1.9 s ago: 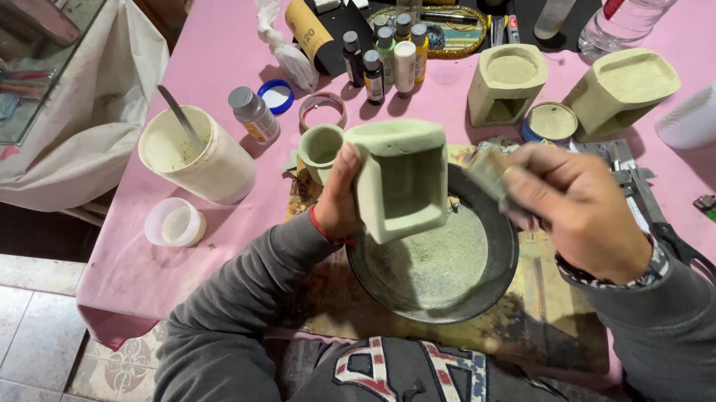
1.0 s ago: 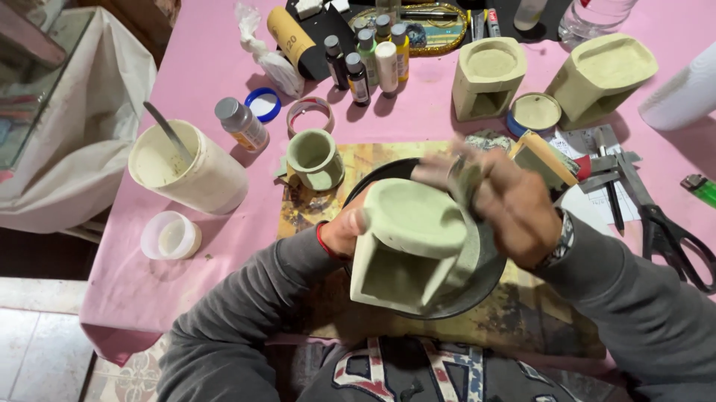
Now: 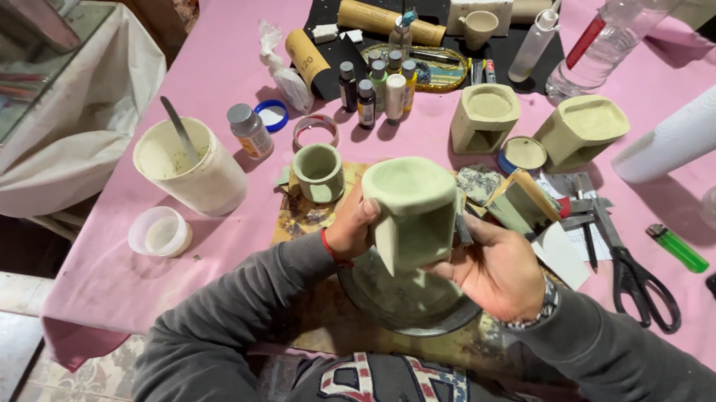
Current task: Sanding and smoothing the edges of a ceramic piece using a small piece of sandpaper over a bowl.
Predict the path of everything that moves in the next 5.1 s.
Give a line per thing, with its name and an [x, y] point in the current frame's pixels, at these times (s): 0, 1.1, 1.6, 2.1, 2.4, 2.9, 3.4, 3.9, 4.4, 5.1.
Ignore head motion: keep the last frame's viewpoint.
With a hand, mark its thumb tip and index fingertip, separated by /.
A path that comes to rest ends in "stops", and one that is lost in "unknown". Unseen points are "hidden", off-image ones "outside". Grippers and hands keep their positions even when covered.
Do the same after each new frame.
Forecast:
pale green ceramic oil burner: [412, 212] [430, 192] [430, 193] [431, 195] [416, 197] [419, 224] [418, 238] [420, 240] [423, 246] [412, 231]
small folded piece of sandpaper: [462, 221] [477, 217] [474, 222] [474, 222] [456, 224] [487, 179] [469, 235] [478, 211] [460, 196] [498, 164]
left hand: [366, 206]/[400, 164] [438, 212]/[420, 152] [436, 213]/[421, 154] [436, 213]/[420, 154] [405, 202]/[400, 147] [408, 222]/[412, 171] [412, 238]/[426, 185] [413, 240]/[427, 187] [415, 246]/[431, 194] [404, 232]/[408, 178]
right hand: [468, 216]/[431, 209] [484, 211]/[445, 193] [482, 214]/[444, 197] [480, 214]/[443, 199] [463, 216]/[429, 201] [501, 179]/[497, 171] [490, 216]/[480, 215] [493, 197]/[486, 196] [476, 191]/[475, 185] [514, 170]/[513, 160]

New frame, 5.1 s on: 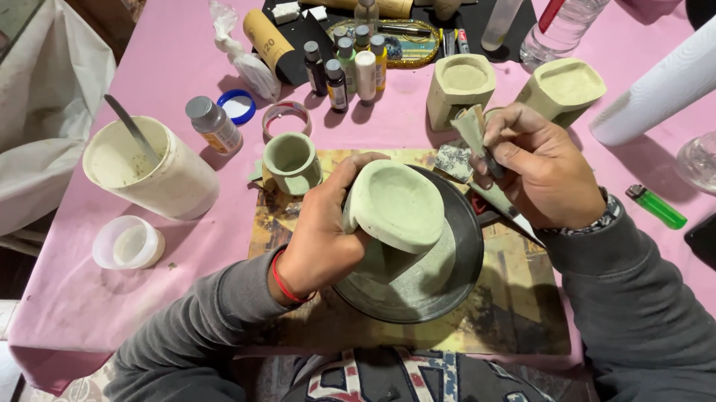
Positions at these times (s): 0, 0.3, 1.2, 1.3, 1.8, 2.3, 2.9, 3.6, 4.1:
small folded piece of sandpaper: [478, 140] [465, 151] [449, 199] [444, 192] [444, 221] [447, 204] [458, 134] [437, 180] [428, 168]
left hand: [386, 220]/[386, 162] [379, 214]/[385, 162] [375, 215]/[389, 166] [381, 216]/[390, 167] [380, 222]/[396, 172] [377, 221]/[393, 173] [378, 205]/[380, 160] [374, 205]/[369, 160] [394, 225]/[394, 178]
right hand: [495, 144]/[493, 134] [505, 174]/[462, 139] [456, 208]/[447, 189] [451, 193]/[443, 185] [452, 214]/[444, 211] [457, 199]/[447, 198] [462, 140]/[456, 132] [445, 183]/[439, 177] [440, 167]/[435, 158]

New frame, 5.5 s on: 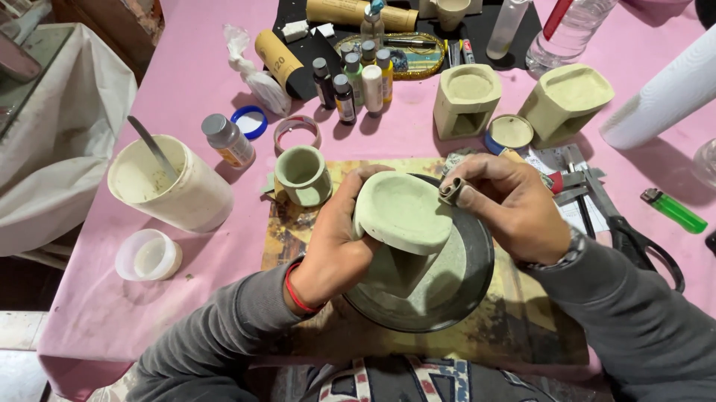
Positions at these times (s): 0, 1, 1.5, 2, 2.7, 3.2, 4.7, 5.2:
pale green ceramic oil burner: [403, 226] [400, 229] [396, 213] [395, 212] [394, 211] [386, 212] [422, 224] [413, 214]
small folded piece of sandpaper: [452, 191] [443, 176] [455, 184] [439, 231] [441, 175] [458, 208] [459, 177] [448, 191]
left hand: [393, 227]/[393, 176] [394, 231]/[398, 177] [400, 219]/[385, 162] [396, 216]/[385, 163] [383, 211]/[377, 164] [369, 214]/[371, 171] [422, 253]/[425, 191] [426, 246]/[422, 183]
right hand: [457, 194]/[448, 188] [456, 176]/[452, 169] [469, 187]/[469, 176] [448, 226]/[447, 220] [453, 183]/[454, 169] [469, 182]/[443, 183] [470, 177]/[476, 172] [462, 193]/[471, 189]

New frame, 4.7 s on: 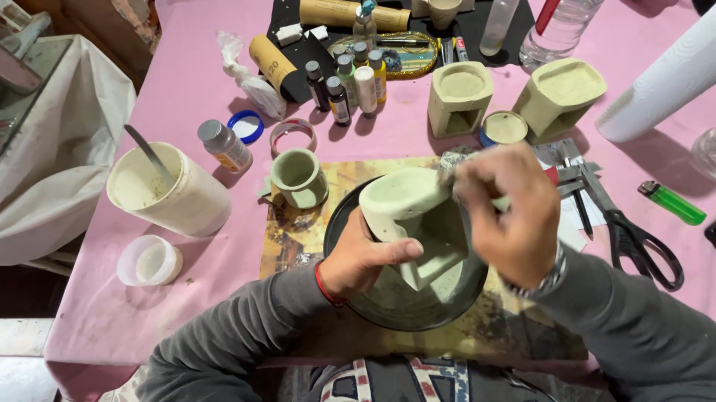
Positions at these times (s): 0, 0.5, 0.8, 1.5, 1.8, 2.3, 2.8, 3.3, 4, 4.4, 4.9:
pale green ceramic oil burner: [416, 223] [406, 214] [404, 213] [400, 216] [400, 220] [410, 220] [407, 205] [413, 244] [397, 233] [389, 225] [402, 217]
small folded piece of sandpaper: [450, 176] [440, 190] [438, 193] [418, 204] [418, 207] [453, 148] [505, 140] [496, 146] [496, 154] [494, 197] [460, 219]
left hand: [416, 252]/[420, 191] [419, 245]/[416, 183] [423, 243]/[417, 184] [420, 239]/[415, 189] [418, 236]/[419, 192] [401, 213]/[417, 190] [357, 177]/[414, 187] [362, 193]/[408, 204] [336, 234]/[393, 190] [335, 232]/[386, 182] [391, 263]/[388, 174]
right hand: [461, 176]/[467, 171] [454, 192]/[463, 188] [446, 197]/[448, 185] [427, 209]/[423, 191] [426, 209]/[421, 192] [462, 156]/[465, 147] [513, 139]/[510, 136] [498, 156]/[501, 130] [496, 166]/[508, 143] [509, 208]/[495, 187] [439, 260]/[407, 246]

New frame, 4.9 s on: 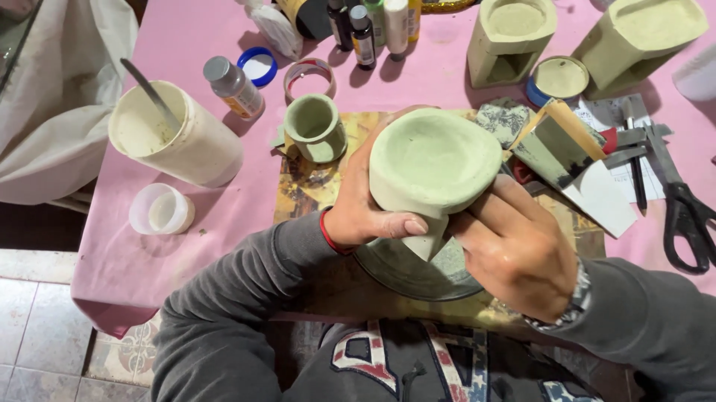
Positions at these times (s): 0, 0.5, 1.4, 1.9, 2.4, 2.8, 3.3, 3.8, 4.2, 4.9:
pale green ceramic oil burner: [434, 174] [424, 164] [408, 151] [425, 189] [439, 198] [441, 212] [427, 185] [428, 175] stops
small folded piece of sandpaper: [507, 178] [460, 204] [467, 203] [554, 160] [568, 151] [571, 150] [500, 209] [485, 207] [477, 218] [488, 222]
left hand: [417, 230]/[420, 117] [418, 222]/[408, 105] [385, 183]/[399, 108] [377, 136]/[425, 134] [403, 138]/[464, 155] [400, 143]/[459, 159] [415, 264]/[420, 121] [427, 253]/[412, 115] [433, 251]/[405, 117] [429, 254]/[406, 118]
right hand: [473, 226]/[437, 210] [474, 217]/[457, 192] [496, 213]/[483, 198] [562, 175]/[566, 139] [569, 149]/[586, 123] [566, 153]/[574, 115] [489, 227]/[480, 190] [483, 228]/[459, 198] [483, 233]/[464, 212] [492, 236]/[489, 214]

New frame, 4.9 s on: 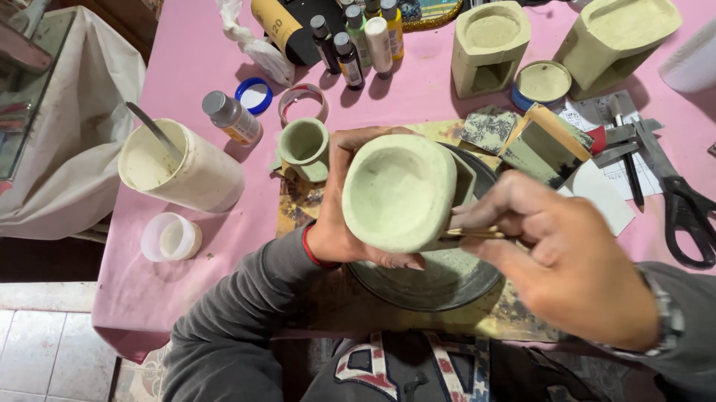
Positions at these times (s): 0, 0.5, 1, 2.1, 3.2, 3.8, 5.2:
pale green ceramic oil burner: [404, 194] [407, 195] [402, 185] [391, 189] [391, 177] [369, 153] [394, 215]
small folded piece of sandpaper: [470, 234] [465, 224] [458, 215] [449, 215] [443, 208] [466, 189] [512, 180]
left hand: [414, 270]/[380, 140] [419, 269]/[385, 143] [413, 255]/[379, 133] [405, 261]/[368, 136] [401, 249]/[365, 124] [380, 216]/[338, 100] [329, 192]/[413, 164]
right hand: [474, 248]/[469, 226] [461, 245]/[457, 220] [462, 230]/[469, 216] [475, 248]/[463, 193] [479, 233]/[479, 218] [503, 194]/[540, 195] [536, 188]/[526, 167]

